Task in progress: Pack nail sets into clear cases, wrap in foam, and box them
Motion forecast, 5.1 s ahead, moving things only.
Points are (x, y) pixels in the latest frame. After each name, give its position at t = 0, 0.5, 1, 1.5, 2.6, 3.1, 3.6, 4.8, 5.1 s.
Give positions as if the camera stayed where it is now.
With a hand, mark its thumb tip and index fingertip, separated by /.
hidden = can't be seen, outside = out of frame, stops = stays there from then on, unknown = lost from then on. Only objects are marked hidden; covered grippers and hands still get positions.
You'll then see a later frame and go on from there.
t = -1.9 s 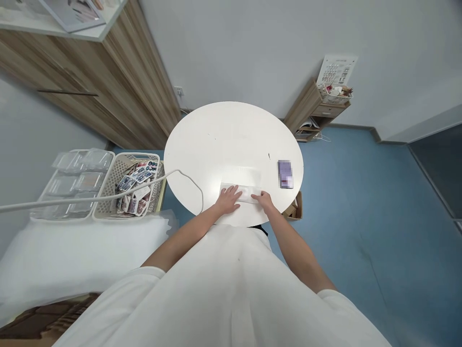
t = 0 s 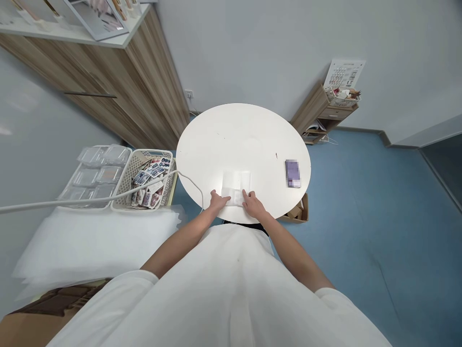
white foam-wrapped nail case: (236, 193) (240, 192) (241, 188) (240, 190) (243, 193) (243, 193) (243, 193) (201, 174) (194, 167)
left hand: (230, 196)/(219, 190) (238, 199)/(238, 200) (241, 200)/(242, 201) (242, 206)/(243, 202) (242, 200)/(242, 203) (238, 195)/(239, 194) (234, 192)/(232, 188) (198, 181)/(195, 175) (191, 174)/(188, 168)
right hand: (244, 203)/(243, 191) (243, 204)/(241, 191) (244, 203)/(240, 195) (243, 196)/(243, 191) (245, 209)/(245, 206) (246, 189)/(249, 194) (252, 194)/(254, 187) (204, 186)/(206, 174) (196, 178)/(200, 167)

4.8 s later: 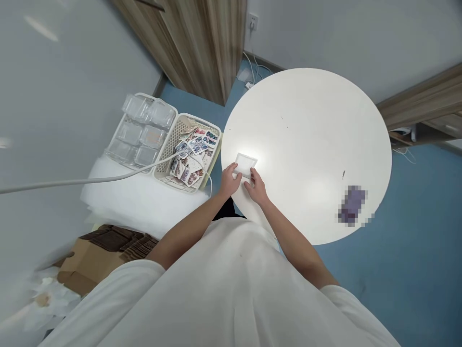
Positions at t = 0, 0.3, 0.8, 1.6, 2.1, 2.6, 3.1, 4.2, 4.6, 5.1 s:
white foam-wrapped nail case: (245, 166) (240, 154) stops
brown cardboard mailer box: (90, 265) (90, 265) (90, 265) (90, 265) (90, 265) (117, 265) (118, 272) (149, 254) (223, 220) (284, 215)
left hand: (240, 174)/(239, 165) (235, 163)/(234, 153) (236, 168)/(230, 153) (210, 217)/(205, 208) (132, 273)/(125, 266) (150, 280)/(141, 271) (133, 284)/(141, 279) (163, 289)/(163, 276) (193, 243)/(173, 231) (256, 225)/(256, 210)
right hand: (246, 183)/(251, 168) (240, 170)/(246, 156) (238, 176)/(248, 157) (229, 220)/(224, 212) (150, 268)/(148, 251) (146, 254)/(142, 248) (152, 286)/(151, 279) (184, 253)/(183, 231) (257, 237)/(265, 215) (305, 238)/(315, 221)

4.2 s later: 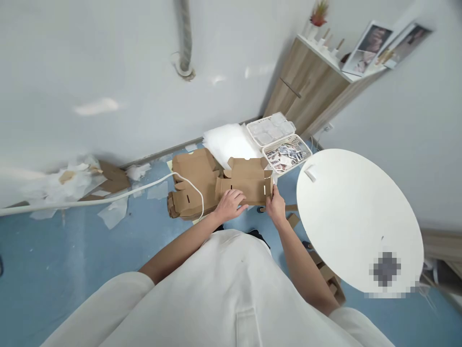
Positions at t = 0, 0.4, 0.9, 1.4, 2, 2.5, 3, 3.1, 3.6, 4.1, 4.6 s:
brown cardboard mailer box: (247, 182) (304, 194) (335, 227) (337, 223) (340, 220) (338, 220) (334, 219) (334, 219) (332, 220) stops
left hand: (248, 206)/(247, 201) (279, 194)/(272, 179) (310, 222)/(314, 212) (312, 215)/(314, 207) (322, 224)/(331, 214) (317, 226)/(334, 211) (316, 222)/(335, 212) (315, 222)/(334, 212) (309, 223)/(328, 214) (304, 210)/(308, 204) (313, 219)/(315, 211)
right hand: (268, 197)/(272, 185) (323, 220)/(333, 210) (348, 256)/(359, 250) (350, 249)/(348, 246) (351, 241)/(361, 248) (355, 232)/(349, 230) (353, 233)/(346, 232) (352, 232)/(347, 231) (316, 236)/(335, 225) (317, 237)/(333, 226) (313, 233)/(330, 223)

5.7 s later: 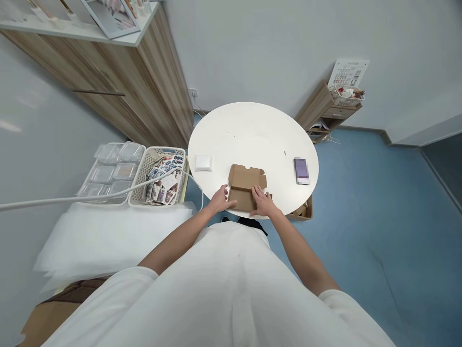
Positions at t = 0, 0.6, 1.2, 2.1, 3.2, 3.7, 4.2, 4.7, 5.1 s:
white foam-wrapped nail case: (204, 163) (204, 163) (204, 163) (204, 163) (204, 163) (204, 163) (204, 163) (206, 165) (221, 169)
brown cardboard mailer box: (245, 188) (248, 187) (248, 186) (259, 181) (262, 170) stops
left hand: (235, 203)/(229, 186) (235, 211)/(235, 185) (239, 211)/(238, 184) (254, 197)/(246, 186) (252, 190)/(242, 182) (235, 186)/(226, 180) (202, 173)/(194, 166) (204, 171)/(202, 165) (216, 173)/(215, 168)
right hand: (250, 216)/(251, 188) (260, 203)/(271, 187) (263, 197)/(264, 195) (274, 194)/(277, 191) (276, 191)/(276, 184) (268, 185)/(271, 174) (215, 176)/(222, 166) (207, 170)/(211, 165) (226, 174)/(226, 169)

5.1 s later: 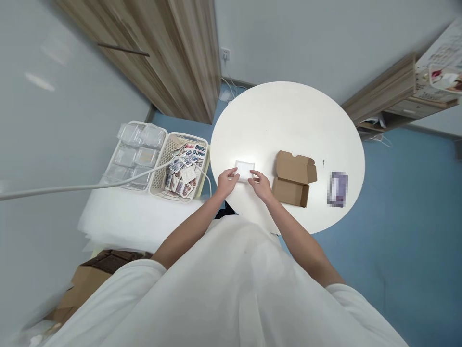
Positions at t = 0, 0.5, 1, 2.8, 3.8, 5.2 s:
white foam-wrapped nail case: (245, 172) (290, 187) (287, 190) (281, 191) (281, 191) hidden
brown cardboard mailer box: (293, 179) (293, 179) (293, 179) (285, 180) (290, 188) (283, 191)
left hand: (238, 175)/(237, 168) (290, 200)/(284, 185) (280, 204)/(283, 196) (270, 163)/(271, 168) (272, 174)/(277, 177) (275, 206)/(271, 188)
right hand: (249, 180)/(250, 171) (294, 198)/(293, 190) (286, 202)/(286, 194) (309, 174)/(301, 174) (321, 180)/(302, 178) (292, 210)/(295, 196)

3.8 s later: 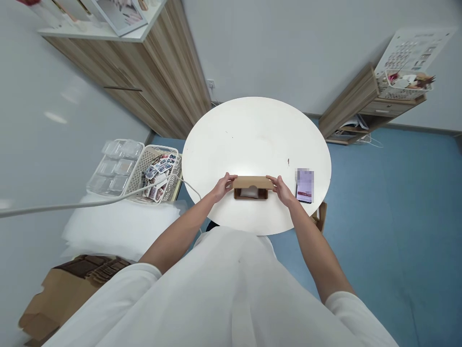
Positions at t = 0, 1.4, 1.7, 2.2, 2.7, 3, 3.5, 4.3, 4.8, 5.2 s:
brown cardboard mailer box: (252, 187) (249, 192) (249, 192) (251, 184) (251, 185) (251, 185) (251, 190) (242, 205) (239, 209) (248, 210)
left hand: (228, 173)/(239, 178) (240, 206)/(236, 189) (236, 206)/(234, 188) (236, 183)/(236, 177) (235, 184)/(236, 176) (235, 182)/(235, 178) (236, 189)/(236, 183) (225, 207)/(224, 198) (219, 201)/(227, 202) (230, 203)/(234, 206)
right hand: (279, 176)/(265, 178) (259, 210)/(262, 196) (262, 210)/(263, 193) (270, 179)/(265, 179) (269, 179)/(265, 178) (270, 182)/(268, 176) (267, 189)/(268, 183) (251, 221)/(265, 210) (253, 219)/(257, 212) (259, 225)/(266, 215)

